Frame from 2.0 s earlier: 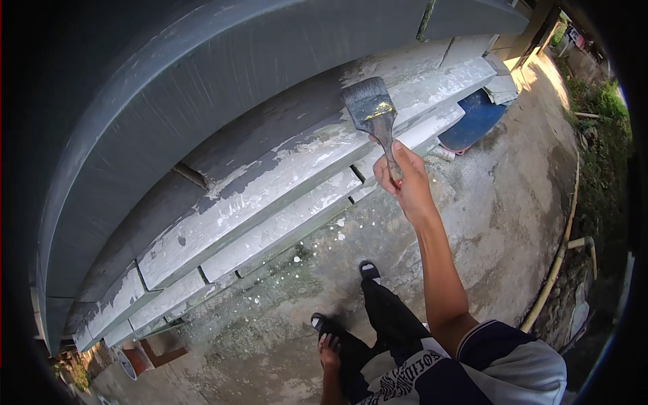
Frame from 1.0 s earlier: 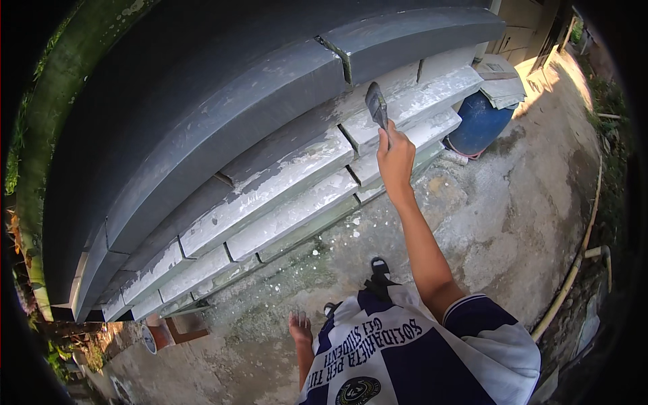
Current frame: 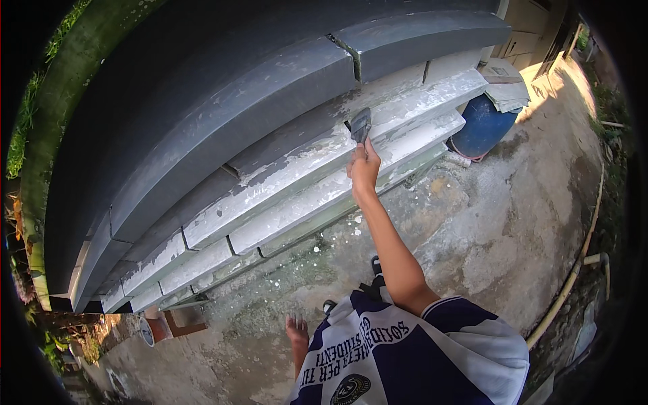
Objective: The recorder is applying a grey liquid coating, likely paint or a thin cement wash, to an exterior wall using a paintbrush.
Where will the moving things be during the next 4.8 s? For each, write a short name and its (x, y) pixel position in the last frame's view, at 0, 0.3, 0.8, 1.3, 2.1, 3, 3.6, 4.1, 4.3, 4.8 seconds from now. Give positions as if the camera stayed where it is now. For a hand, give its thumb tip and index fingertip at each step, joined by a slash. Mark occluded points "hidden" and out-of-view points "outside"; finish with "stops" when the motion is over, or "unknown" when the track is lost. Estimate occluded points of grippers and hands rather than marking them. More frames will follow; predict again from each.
flat paintbrush with red-tipped handle: (361, 133) (330, 145) (350, 134) (368, 127) (324, 145) (367, 108) (404, 95) (353, 128) (400, 112) (263, 177)
left hand: (288, 319)/(288, 315) (289, 321)/(289, 317) (287, 327)/(287, 323) (293, 328)/(292, 324) (296, 323)/(296, 320) (300, 327)/(300, 324) (304, 334)/(302, 331) (304, 335)/(303, 330) (303, 342)/(301, 338) (285, 342)/(285, 337)
right hand: (358, 146)/(363, 135) (335, 156)/(329, 150) (347, 156)/(345, 143) (360, 146)/(363, 134) (338, 166)/(332, 143) (367, 121)/(373, 99) (394, 118)/(410, 98) (366, 146)/(364, 127) (392, 131)/(407, 111) (278, 197)/(275, 176)

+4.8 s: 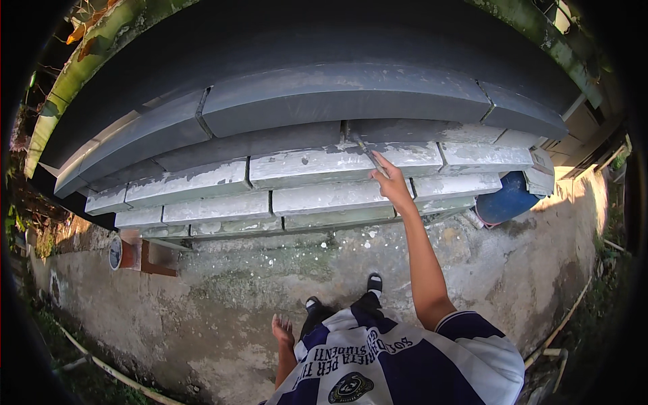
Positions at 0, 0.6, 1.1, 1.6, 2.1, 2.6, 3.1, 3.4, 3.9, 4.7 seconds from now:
flat paintbrush with red-tipped handle: (367, 150) (352, 150) (359, 147) (361, 154) (361, 154) (395, 155) (471, 158) (422, 154) (427, 154) (470, 138)
left hand: (275, 319)/(275, 314) (254, 326)/(254, 322) (256, 326)/(257, 322) (254, 324)/(254, 320) (255, 324)/(256, 321) (256, 324)/(257, 322) (263, 309)/(265, 307) (280, 312)/(281, 311) (310, 295)/(307, 294) (311, 306)/(308, 303)
right hand: (374, 172)/(375, 154) (349, 171)/(355, 156) (360, 169)/(364, 155) (361, 167)/(365, 159) (364, 158)/(369, 152) (392, 167)/(404, 160) (464, 168)/(470, 163) (427, 167)/(431, 160) (439, 170)/(444, 157) (460, 150)/(472, 139)

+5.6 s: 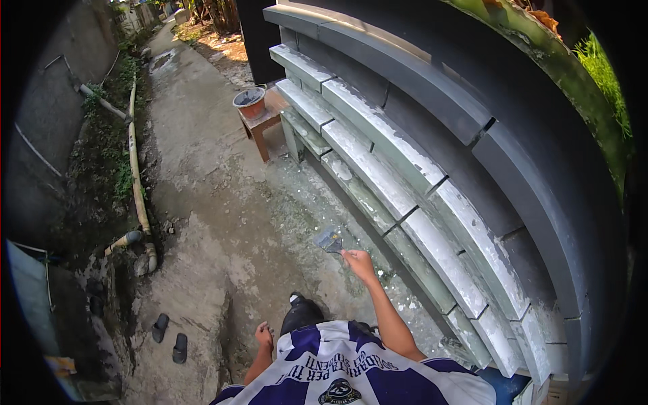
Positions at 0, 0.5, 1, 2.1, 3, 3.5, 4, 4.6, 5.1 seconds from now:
flat paintbrush with red-tipped handle: (333, 246) (363, 285) (304, 171) (243, 102) (251, 110) (249, 109) (248, 112) (250, 107) (256, 108)
left hand: (266, 326)/(266, 322) (240, 304)/(239, 300) (223, 253)/(223, 250) (180, 157)/(182, 156) (223, 103)/(226, 108) (226, 106)/(230, 111) (224, 109)/(227, 113) (219, 108)/(222, 112) (221, 97)/(224, 101)
right hand: (343, 253)/(344, 259) (363, 288)/(370, 295) (308, 174)/(312, 183) (246, 102)/(248, 106) (247, 110)/(249, 112) stops

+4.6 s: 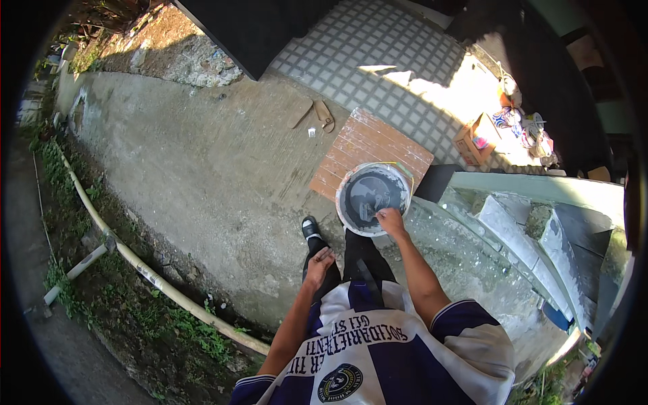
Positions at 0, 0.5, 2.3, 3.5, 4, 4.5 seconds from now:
flat paintbrush with red-tipped handle: (375, 212) (381, 203) (373, 208) (387, 228) (399, 306) (440, 365)
left hand: (331, 258)/(328, 248) (313, 235)/(313, 227) (296, 214)/(306, 213) (278, 220)/(288, 222) (281, 229)/(285, 224) (372, 272)/(375, 270)
right hand: (377, 214)/(381, 217) (372, 213)/(375, 212) (368, 213)/(373, 212) (380, 254)/(381, 242) (384, 314)/(386, 314) (424, 377)/(427, 370)

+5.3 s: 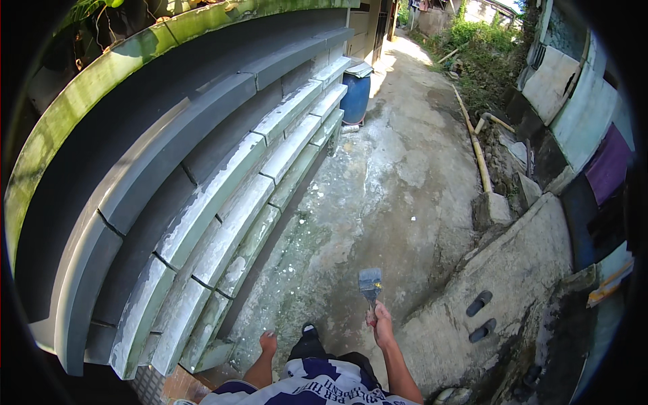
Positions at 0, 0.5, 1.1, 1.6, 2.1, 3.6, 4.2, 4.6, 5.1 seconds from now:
flat paintbrush with red-tipped handle: (371, 290) (407, 243) (423, 153) (407, 135) (350, 72) (323, 61) (326, 63) (323, 61) (334, 54)
left hand: (274, 335)/(273, 331) (307, 253)/(305, 249) (326, 256)/(324, 258) (336, 172)/(332, 171) (362, 156)/(357, 153) (347, 179)/(342, 182) (352, 191)/(347, 195) (355, 192)/(349, 198) (360, 195)/(353, 200)
right hand: (377, 306)/(372, 300) (414, 254)/(408, 259) (428, 160)/(426, 164) (414, 138)/(411, 140) (358, 77)/(355, 74) (330, 65)/(328, 63) (330, 63)/(326, 67) (323, 61)/(323, 58) (333, 58)/(333, 56)

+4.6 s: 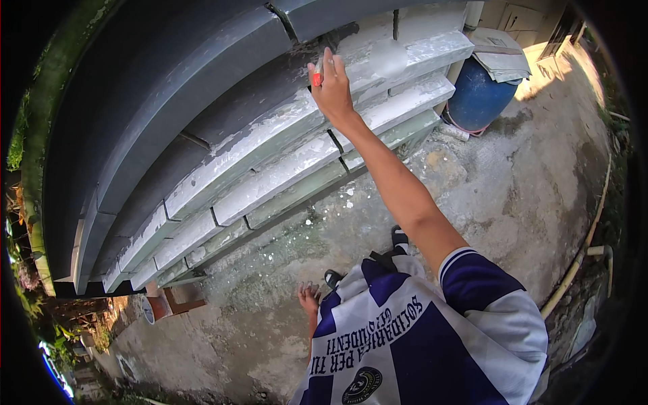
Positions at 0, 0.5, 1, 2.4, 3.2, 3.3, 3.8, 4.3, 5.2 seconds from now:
flat paintbrush with red-tipped handle: (320, 63) (380, 38) (344, 53) (400, 30) (334, 70) (387, 43) (303, 81) (383, 41) (311, 63)
left hand: (306, 287)/(300, 283) (314, 289)/(309, 284) (319, 285)/(318, 280) (323, 299)/(322, 297) (315, 301)/(314, 299) (311, 301)/(310, 299) (310, 300)/(310, 298) (314, 310)/(315, 307) (298, 306)/(300, 304)
right hand: (317, 66)/(329, 53) (373, 50)/(378, 42) (347, 67)/(353, 55) (397, 39)/(402, 33) (344, 87)/(342, 79) (381, 62)/(380, 55) (311, 94)/(310, 90) (411, 58)/(403, 53) (306, 67)/(300, 81)

